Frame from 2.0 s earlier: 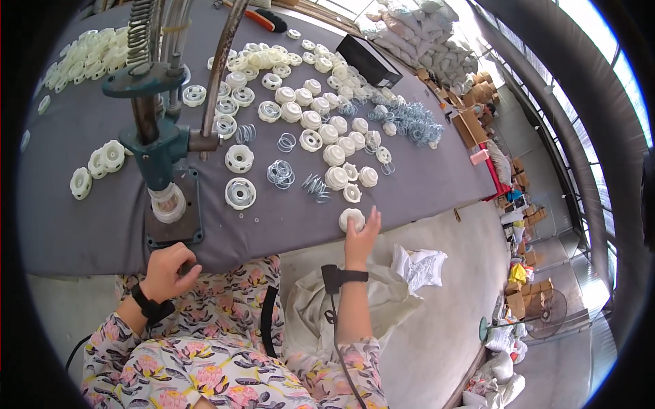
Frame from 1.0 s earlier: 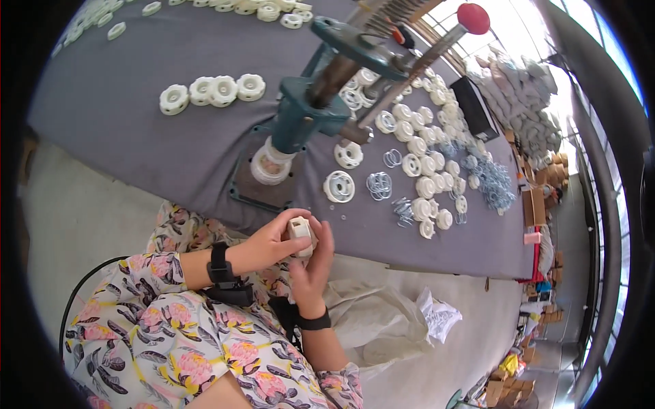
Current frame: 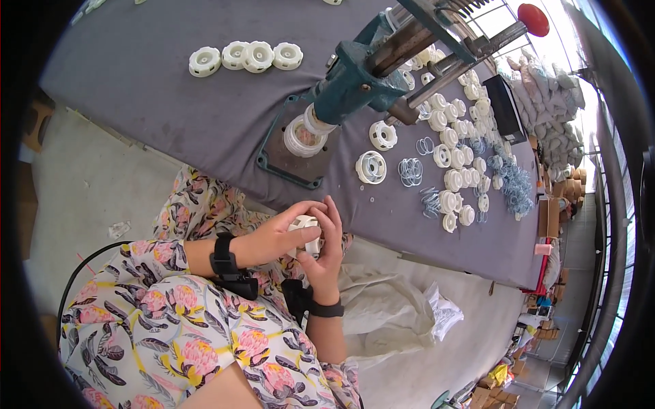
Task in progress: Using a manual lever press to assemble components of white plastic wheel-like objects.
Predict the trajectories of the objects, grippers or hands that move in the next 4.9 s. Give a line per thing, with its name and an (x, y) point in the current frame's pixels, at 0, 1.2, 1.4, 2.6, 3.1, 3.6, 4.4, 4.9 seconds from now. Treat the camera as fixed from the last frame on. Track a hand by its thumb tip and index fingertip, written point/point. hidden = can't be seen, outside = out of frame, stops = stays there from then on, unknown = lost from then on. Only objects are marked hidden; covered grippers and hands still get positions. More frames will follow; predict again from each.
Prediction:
white plastic wheel assembly with spring: (305, 235) (379, 225) (425, 231) (422, 221) stops
white plastic wheel: (447, 201) (447, 201) (447, 201) (448, 212) (459, 205) (341, 157) (319, 182) (306, 177)
left hand: (314, 232)/(326, 206) (316, 252)/(342, 215) (290, 231)/(310, 202) (270, 200)/(275, 194) (270, 199)/(274, 193) (297, 169)/(302, 135) (306, 201)/(315, 160) (301, 189)/(305, 165)
right hand: (297, 250)/(316, 209) (398, 230)/(382, 209) (434, 236)/(430, 221) (450, 208)/(454, 205) (462, 200)/(467, 203) (356, 149)/(349, 144) (325, 189)/(346, 163) (321, 185)/(323, 179)

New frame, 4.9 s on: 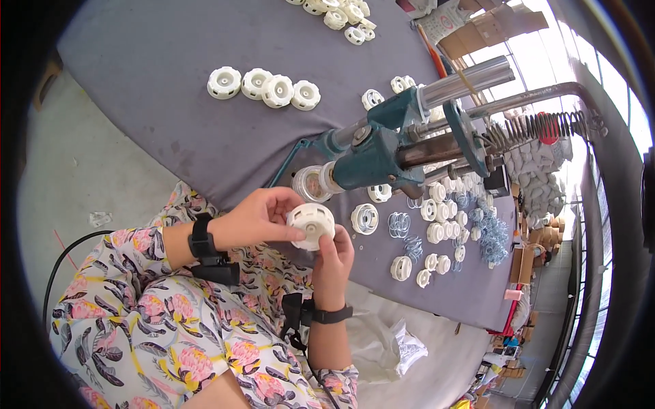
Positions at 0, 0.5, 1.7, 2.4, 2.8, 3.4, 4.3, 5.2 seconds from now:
white plastic wheel: (310, 226) (327, 200) (316, 189) (317, 189) (319, 191) (317, 191) (319, 181) (323, 184)
metal press lever with red knob: (481, 158) (481, 158) (481, 158) (481, 158) (481, 158) (481, 158) (401, 247) (373, 239)
left hand: (304, 236)/(310, 213) (311, 215)/(326, 164) (303, 211)/(331, 174) (296, 210)/(336, 177) (310, 217)/(341, 177) (310, 217)/(332, 177) (310, 209)/(328, 167) (319, 211)/(334, 168)
right hand: (321, 234)/(322, 226) (347, 202)/(336, 199) (309, 205)/(329, 192) (312, 211)/(335, 198) (309, 202)/(337, 186) (369, 222)/(359, 217) (385, 323)/(393, 296) (336, 256)/(327, 256)

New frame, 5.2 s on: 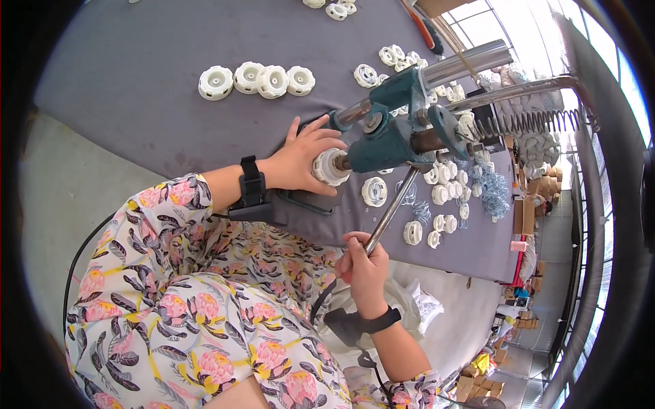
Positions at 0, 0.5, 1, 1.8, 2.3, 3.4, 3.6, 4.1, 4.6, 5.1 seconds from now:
white plastic wheel: (331, 167) (334, 170) (334, 169) (334, 171) (334, 169) (346, 180) (351, 182) (357, 185) (355, 189) (334, 174)
metal press lever with red knob: (388, 216) (389, 220) (396, 219) (389, 219) (391, 216) (396, 245) (399, 252) (399, 255) (376, 245) (387, 221)
left hand: (330, 194)/(340, 149) (331, 201)/(340, 155) (334, 198)/(341, 155) (334, 201)/(340, 157) (330, 199)/(342, 159) (338, 212)/(350, 170) (346, 220)/(355, 175) (352, 219)/(357, 175) (347, 221)/(353, 180) (331, 201)/(333, 159)
right hand: (354, 237)/(345, 239) (352, 242)/(344, 242) (361, 250)/(352, 251) (353, 241)/(344, 242) (354, 243)/(346, 243) (366, 255)/(353, 278) (373, 256)/(362, 283) (374, 258)/(365, 282) (358, 236)/(350, 254) (372, 252)/(382, 228)

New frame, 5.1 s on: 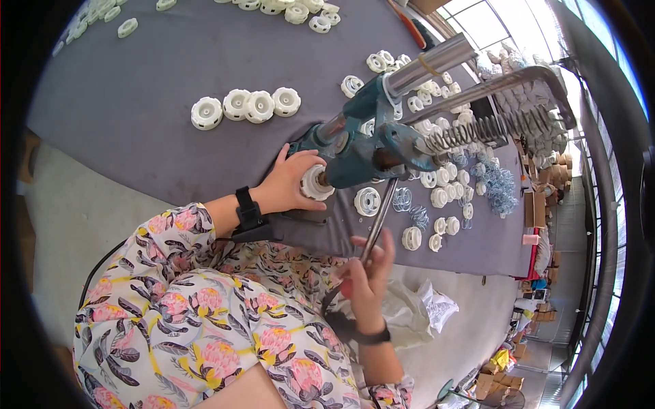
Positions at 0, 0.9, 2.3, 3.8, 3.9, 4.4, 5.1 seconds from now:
white plastic wheel assembly with spring: (411, 238) (411, 238) (316, 245) hidden hidden (200, 156) (216, 132)
white plastic wheel: (315, 182) (236, 114) (234, 112) (218, 87) (210, 79) (139, 40) (111, 48)
white plastic wheel: (207, 112) (207, 112) (207, 112) hidden hidden (112, 51) (95, 56)
white plastic wheel: (236, 104) (205, 95) (208, 95) (193, 95) (187, 90) (142, 33) (127, 47)
white plastic wheel: (259, 106) (230, 86) (228, 82) (198, 75) (199, 71) (166, 22) (159, 37)
white plastic wheel: (286, 101) (286, 101) (286, 101) (237, 135) (229, 129) (168, 101) (141, 83)
metal press lever with red knob: (378, 225) (451, 126) (451, 126) hidden hidden hidden hidden
left hand: (322, 209)/(322, 167) (237, 130)/(244, 98) (283, 214)/(301, 226) (234, 139)/(242, 114) (221, 125)/(229, 103) (150, 92)/(161, 67) (163, 40)/(164, 25)
right hand: (361, 258)/(372, 233) (421, 199)/(413, 190) (279, 244)/(303, 217) (312, 168)/(313, 168) (288, 171)/(293, 173) (221, 150)/(215, 163) (242, 138)/(217, 146)

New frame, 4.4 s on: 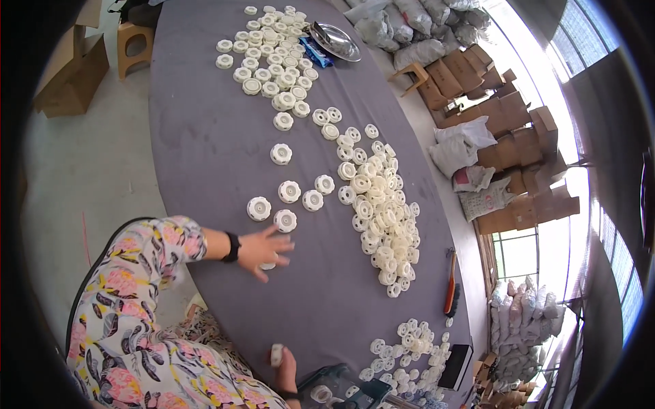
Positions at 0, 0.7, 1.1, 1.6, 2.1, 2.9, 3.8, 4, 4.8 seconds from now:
white plastic wheel assembly with spring: (276, 355) (286, 338) (279, 344) (288, 356) (289, 355) hidden (195, 151) (187, 144) (158, 224)
white plastic wheel: (286, 220) (257, 166) (257, 166) (257, 166) hidden hidden hidden hidden hidden
white plastic wheel: (259, 209) (238, 155) (238, 155) (238, 155) hidden hidden hidden hidden hidden
white plastic wheel: (290, 191) (267, 147) (267, 147) (267, 147) hidden hidden hidden hidden hidden
white plastic wheel: (312, 200) (294, 169) (281, 148) (281, 148) hidden hidden hidden hidden hidden
white plastic wheel: (267, 263) (254, 195) (250, 165) (250, 165) hidden hidden hidden hidden hidden
white plastic wheel: (324, 184) (324, 184) (322, 159) (302, 120) hidden hidden hidden hidden hidden
left hand: (266, 275)/(285, 258) (298, 202)/(308, 183) (312, 183)/(320, 171) (248, 205)/(271, 201) (277, 145)/(290, 133) (224, 156)/(243, 141) (204, 123)/(203, 145) (195, 118)/(195, 141) (177, 218)/(177, 234)
right hand: (286, 349)/(275, 347) (298, 335)/(280, 327) (290, 341)/(273, 332) (285, 355)/(269, 346) (286, 346)/(272, 338) (283, 288)/(274, 282) (209, 136)/(214, 137) (194, 139)/(204, 140) (162, 227)/(183, 220)

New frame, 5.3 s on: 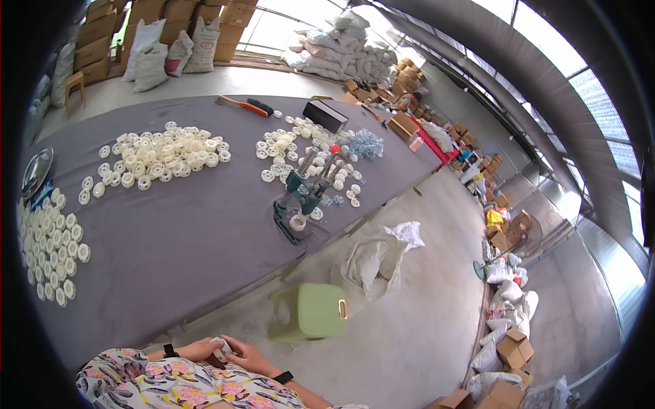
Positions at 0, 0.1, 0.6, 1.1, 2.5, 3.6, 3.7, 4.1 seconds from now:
white plastic wheel assembly with spring: (221, 349) (218, 348) (229, 357) (319, 396) (401, 387) (375, 365) (372, 366) (360, 365)
left hand: (221, 344)/(227, 350) (220, 345)/(224, 351) (235, 365)/(235, 369) (326, 403)/(326, 403) (399, 397)/(407, 379) (358, 369)/(360, 361) (359, 369)/(357, 360) (374, 372)/(361, 354)
right hand: (225, 353)/(221, 333) (221, 353)/(218, 331) (230, 367)/(232, 347) (323, 401)/(327, 388) (408, 393)/(406, 382) (382, 359)/(369, 357) (377, 359)/(365, 357) (364, 355)/(349, 354)

